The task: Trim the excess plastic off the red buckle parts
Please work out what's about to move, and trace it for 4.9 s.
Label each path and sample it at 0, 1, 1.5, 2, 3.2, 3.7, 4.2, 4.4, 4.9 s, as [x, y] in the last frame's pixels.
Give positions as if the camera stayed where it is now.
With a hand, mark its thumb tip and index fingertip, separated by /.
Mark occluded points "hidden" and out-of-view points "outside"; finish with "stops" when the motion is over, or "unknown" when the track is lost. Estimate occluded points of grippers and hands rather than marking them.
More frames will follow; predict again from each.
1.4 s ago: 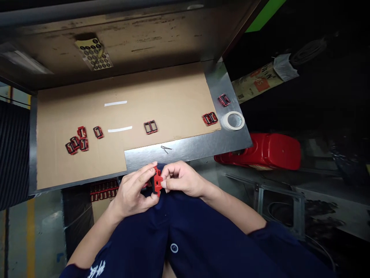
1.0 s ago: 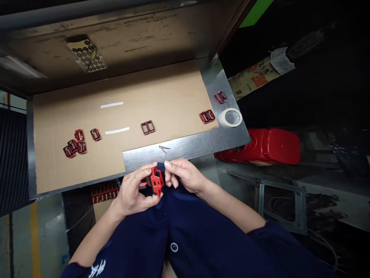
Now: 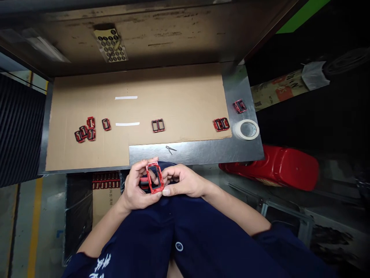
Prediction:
red and black buckle part: [155, 177] [146, 176] [148, 176] [119, 151] stops
red and black buckle part: [144, 181] [134, 188] [131, 177] hidden [151, 166] [153, 170] [155, 174] [156, 174] [159, 173]
left hand: [161, 191]/[148, 162] [151, 192]/[139, 166] [140, 177]/[138, 177] [123, 154]/[119, 151] [145, 149]/[151, 154] [153, 181]/[155, 155] [155, 185]/[159, 160] [155, 185]/[159, 161] [142, 162]/[149, 168]
right hand: [162, 195]/[158, 186] [153, 189]/[151, 179] [155, 176]/[151, 165] [156, 164]/[154, 159] [150, 181]/[153, 165] [152, 186]/[153, 170] [155, 183]/[159, 183] [156, 184]/[160, 184] [157, 175]/[166, 176]

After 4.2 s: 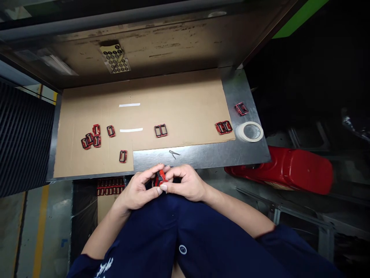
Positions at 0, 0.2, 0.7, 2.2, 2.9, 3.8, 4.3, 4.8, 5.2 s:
red and black buckle part: [160, 178] [160, 179] [163, 177] [158, 174] [159, 178] [162, 178] [164, 174] [160, 175] [150, 170]
left hand: [160, 190]/[163, 165] [160, 189]/[163, 166] [147, 167]/[154, 173] [165, 186]/[155, 160] [160, 184]/[153, 161] [160, 186]/[140, 171] [158, 190]/[152, 171] [161, 184]/[157, 158] [157, 181]/[147, 155]
right hand: [160, 187]/[164, 188] [161, 189]/[165, 189] [162, 179]/[170, 181] [162, 180]/[162, 184] [173, 172]/[162, 171] [165, 180]/[159, 172] [166, 169]/[162, 168] [162, 172]/[158, 172] [174, 161]/[178, 151]

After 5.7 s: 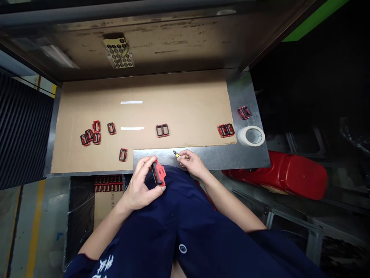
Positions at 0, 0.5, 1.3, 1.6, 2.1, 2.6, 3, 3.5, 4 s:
red and black buckle part: [158, 173] [164, 178] [163, 179] [163, 179] [148, 180] [148, 181] [156, 185] [148, 171] [117, 153]
small metal clippers: [178, 155] [177, 182] [177, 184] [178, 184] [173, 164] [171, 156] stops
left hand: [161, 183]/[157, 157] [162, 188]/[163, 159] [164, 190]/[163, 161] [165, 191]/[163, 162] [155, 195]/[142, 165] [157, 194]/[139, 171] [162, 190]/[149, 179] [151, 178]/[139, 158] [120, 149]/[113, 157]
right hand: [178, 160]/[177, 158] [177, 189]/[174, 189] [177, 192]/[172, 191] [178, 192]/[171, 192] [176, 169]/[175, 160] [171, 162]/[170, 157] [160, 184]/[155, 181] [168, 153]/[169, 168] [175, 155]/[175, 161]

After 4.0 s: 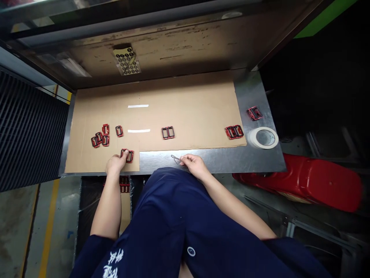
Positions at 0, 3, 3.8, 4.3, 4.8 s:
red and black buckle part: [252, 114] [252, 114] [253, 110] [215, 121] [171, 170]
red and black buckle part: [257, 113] [257, 113] [258, 109] [224, 132] [165, 172]
left hand: [127, 151]/[121, 158] [135, 184]/[135, 191] [168, 168]/[165, 168] [178, 155]/[173, 147] [170, 161]/[171, 155]
right hand: [181, 157]/[181, 163] [189, 156]/[191, 157] [249, 114]/[265, 107] [213, 126]/[216, 117] [172, 181]/[174, 151]

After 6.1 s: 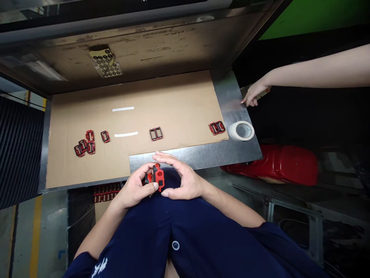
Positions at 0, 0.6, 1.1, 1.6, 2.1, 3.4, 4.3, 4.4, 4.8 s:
red and black buckle part: [159, 178] [163, 179] [161, 177] [155, 176] [157, 178] [167, 184] [163, 181] [160, 180] [147, 178]
red and black buckle part: [150, 180] [153, 183] [141, 180] [145, 183] [148, 184] [135, 192] [152, 188] [149, 187] [139, 185]
left hand: [158, 182]/[161, 167] [161, 188]/[163, 169] [151, 181]/[149, 161] [162, 189]/[151, 160] [163, 188]/[154, 160] [132, 174]/[137, 179] [164, 190]/[160, 163] [161, 191]/[155, 163] [154, 192]/[144, 161]
right hand: [163, 190]/[157, 161] [170, 179]/[164, 181] [163, 188]/[164, 186] [161, 190]/[160, 188] [163, 185]/[161, 190] [172, 185]/[166, 174] [160, 188]/[163, 176] [162, 177]/[162, 171] [168, 165]/[170, 156]

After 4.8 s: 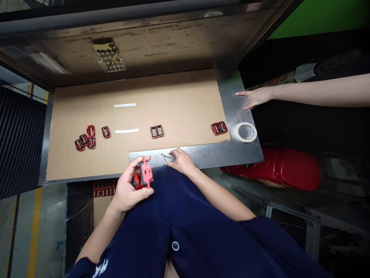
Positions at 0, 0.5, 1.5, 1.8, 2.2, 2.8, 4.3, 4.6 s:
small metal clippers: [166, 157] [173, 157] [176, 184] [175, 183] [174, 184] [169, 172] [171, 156] [171, 156]
red and black buckle part: [146, 174] [160, 179] [161, 179] [160, 179] [159, 179] [149, 178] [153, 181] [158, 181]
red and black buckle part: [137, 181] [147, 185] [148, 184] [148, 185] [147, 185] [139, 185] [144, 187] [147, 188]
left hand: [153, 189]/[143, 158] [163, 191]/[158, 161] [165, 191]/[160, 161] [165, 192]/[159, 161] [164, 193]/[157, 162] [155, 191]/[145, 162] [157, 191]/[149, 162] [159, 191]/[157, 162]
right hand: [167, 163]/[170, 154] [174, 161]/[172, 157] [174, 191]/[172, 192] [173, 191]/[169, 191] [172, 190]/[167, 191] [175, 174]/[173, 173] [169, 170]/[170, 170] [166, 178]/[159, 172]

